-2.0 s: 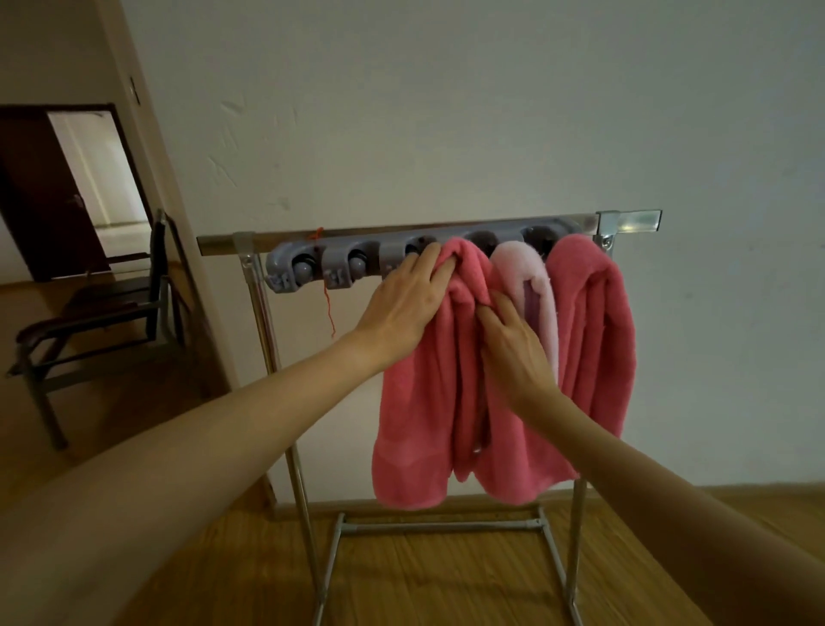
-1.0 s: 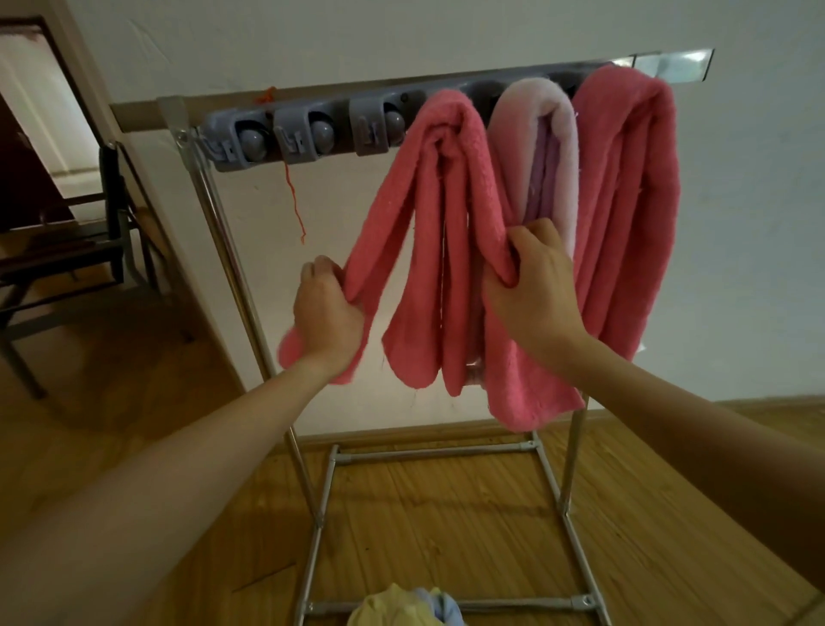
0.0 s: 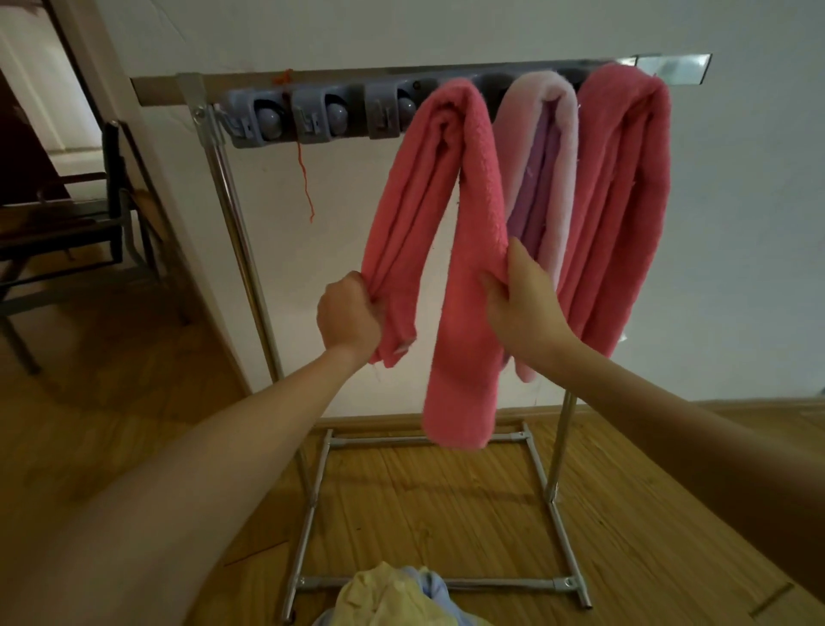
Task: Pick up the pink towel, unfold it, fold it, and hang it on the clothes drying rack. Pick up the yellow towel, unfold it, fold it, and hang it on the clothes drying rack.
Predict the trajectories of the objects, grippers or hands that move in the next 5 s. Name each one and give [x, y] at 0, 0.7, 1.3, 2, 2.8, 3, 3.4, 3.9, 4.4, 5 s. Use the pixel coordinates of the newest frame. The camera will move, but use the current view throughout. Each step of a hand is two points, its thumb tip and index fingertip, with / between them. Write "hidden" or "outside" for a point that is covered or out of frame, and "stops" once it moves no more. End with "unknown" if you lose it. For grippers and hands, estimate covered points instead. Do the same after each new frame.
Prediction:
plain yellow towel: [402, 607] [402, 607] [402, 607] outside outside outside hidden hidden hidden hidden
left hand: [372, 293]/[370, 300] [386, 313]/[394, 314] [391, 481]/[391, 455] outside [403, 608]/[393, 611] [398, 582]/[392, 585] [387, 594]/[365, 600] [327, 568]/[334, 564] [252, 517]/[274, 516] [275, 459]/[287, 424]
right hand: [487, 271]/[488, 268] [483, 282]/[482, 263] [471, 476]/[471, 452] outside/[417, 613] outside outside/[476, 624] outside outside outside outside

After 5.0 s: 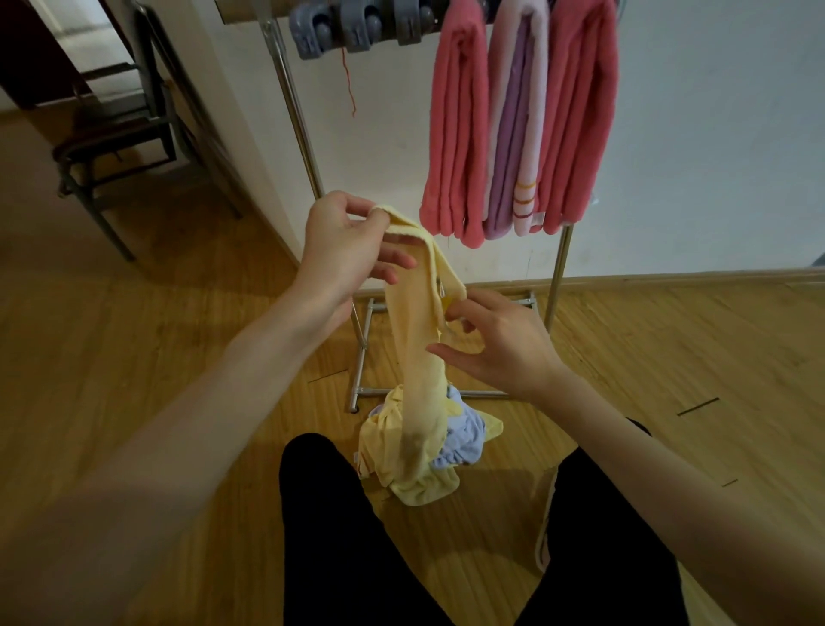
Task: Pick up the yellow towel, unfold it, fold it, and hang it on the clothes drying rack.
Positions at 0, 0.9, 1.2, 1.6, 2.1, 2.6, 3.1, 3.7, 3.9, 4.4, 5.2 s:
plain yellow towel: [419, 329] [438, 358] [456, 373] [457, 405] [444, 408] [449, 397] [439, 400] [463, 371] [458, 361] [471, 338] [421, 372]
left hand: [382, 206]/[381, 203] [355, 231]/[359, 227] [366, 247]/[368, 254] [412, 317]/[470, 298] [420, 337]/[448, 333] [455, 281]/[443, 280] [467, 248]/[448, 245] [466, 227]/[464, 194] [459, 282]/[408, 187] [460, 390]/[452, 387] [457, 330]/[451, 333]
right hand: [431, 347]/[454, 324] [509, 234]/[512, 241] [521, 236]/[522, 218] [502, 245]/[507, 249] [479, 256]/[477, 251] [478, 253]/[482, 248] [490, 254]/[468, 233] [497, 220]/[485, 199] [492, 220]/[475, 199] [519, 190]/[511, 175] [500, 348]/[491, 340]

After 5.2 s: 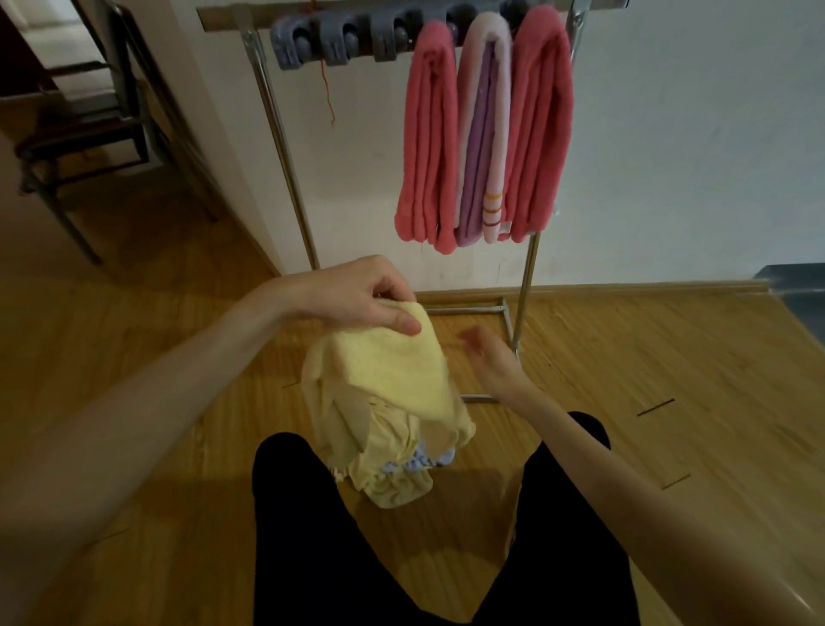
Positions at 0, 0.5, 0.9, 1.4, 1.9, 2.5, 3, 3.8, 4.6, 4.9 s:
plain yellow towel: [387, 355] [392, 336] [411, 263] [367, 84] outside [354, 106] [360, 122] [352, 157] [375, 190] [377, 259]
left hand: [423, 324]/[418, 327] [424, 303]/[415, 309] [378, 242]/[389, 235] [334, 127]/[365, 112] [322, 22]/outside [356, 57]/[375, 37] [365, 78]/[372, 59] [360, 200]/[355, 207] [384, 249]/[384, 245] [376, 349]/[379, 340]
right hand: [467, 345]/[460, 338] [431, 325]/[428, 325] [481, 252]/[484, 253] [450, 114]/[412, 115] [396, 55]/[391, 14] [400, 111]/[394, 62] [408, 117]/[390, 80] [378, 150]/[381, 147] [419, 209]/[414, 197] [424, 330]/[424, 315]

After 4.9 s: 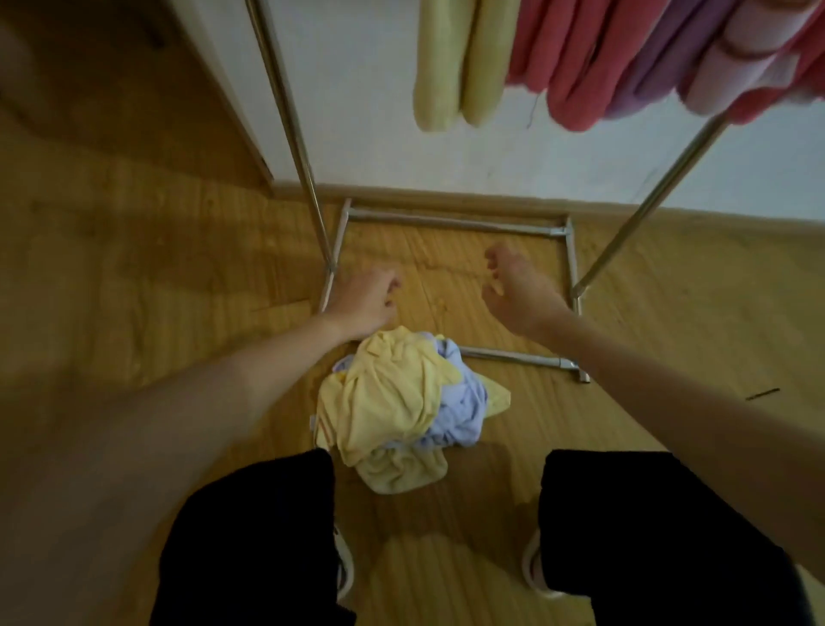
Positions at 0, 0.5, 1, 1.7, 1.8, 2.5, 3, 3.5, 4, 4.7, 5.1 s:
yellow towel with stripes: [383, 391] [390, 383] [392, 383] [414, 401] [433, 422] hidden hidden hidden hidden hidden hidden
left hand: [393, 302]/[398, 284] [387, 353]/[386, 341] [394, 344]/[391, 343] [424, 349]/[438, 356] [430, 355]/[448, 365] unknown
right hand: [488, 285]/[489, 255] [440, 381]/[431, 365] [435, 378]/[427, 360] [447, 405]/[446, 395] [450, 416]/[457, 420] [611, 496]/[659, 563] outside/[782, 470] outside unknown

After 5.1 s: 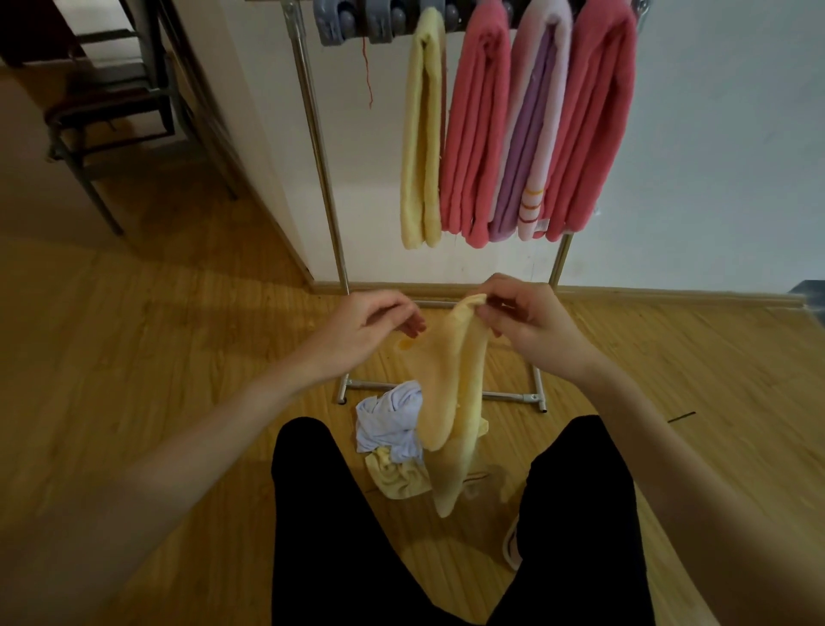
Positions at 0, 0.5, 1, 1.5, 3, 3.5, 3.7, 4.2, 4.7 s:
yellow towel with stripes: [451, 387] [457, 374] [469, 366] [477, 371] [440, 382] [444, 362] [445, 357] [469, 338] [432, 371]
left hand: [410, 313]/[426, 320] [397, 346]/[397, 334] [417, 313]/[416, 300] [417, 375]/[457, 365] [473, 264]/[459, 251] [464, 290]/[445, 194] [436, 390]/[406, 315] [450, 396]/[435, 404] [432, 336]/[422, 355]
right hand: [479, 311]/[461, 307] [514, 299]/[500, 301] [550, 261]/[536, 254] [523, 267]/[500, 258] [464, 309]/[468, 270] [472, 248]/[471, 233] [466, 248]/[465, 231] [530, 225]/[532, 212] [533, 377]/[548, 362]

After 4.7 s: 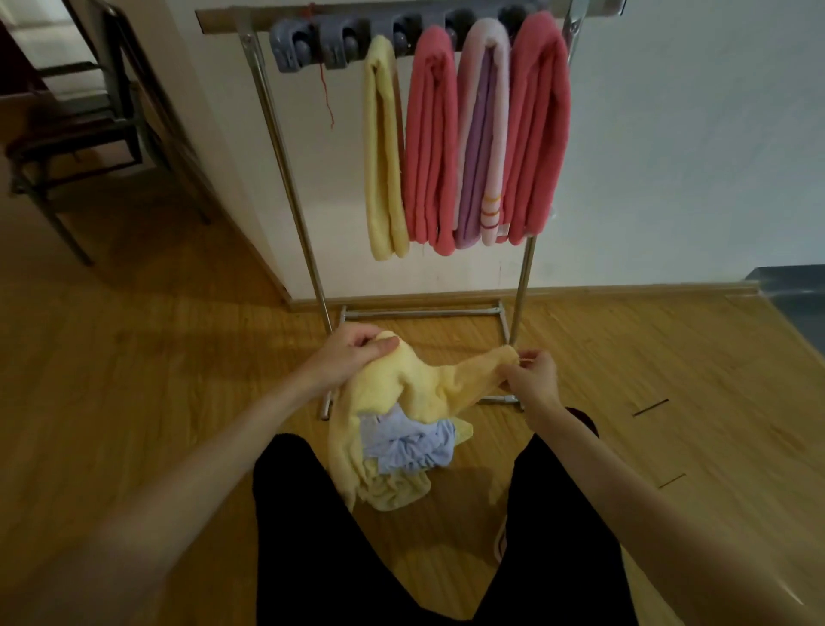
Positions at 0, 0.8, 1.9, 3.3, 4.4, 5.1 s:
yellow towel with stripes: [402, 374] [399, 380] [407, 261] [356, 121] [401, 138] [411, 141]
left hand: [398, 340]/[391, 360] [436, 329]/[438, 346] [339, 243]/[352, 265] [343, 50]/[359, 27] [356, 196]/[344, 195] [413, 191]/[387, 182]
right hand: [501, 373]/[514, 358] [442, 371]/[426, 361] [467, 235]/[442, 231] [408, 87]/[399, 60] [420, 173]/[416, 140] [439, 169]/[426, 158]

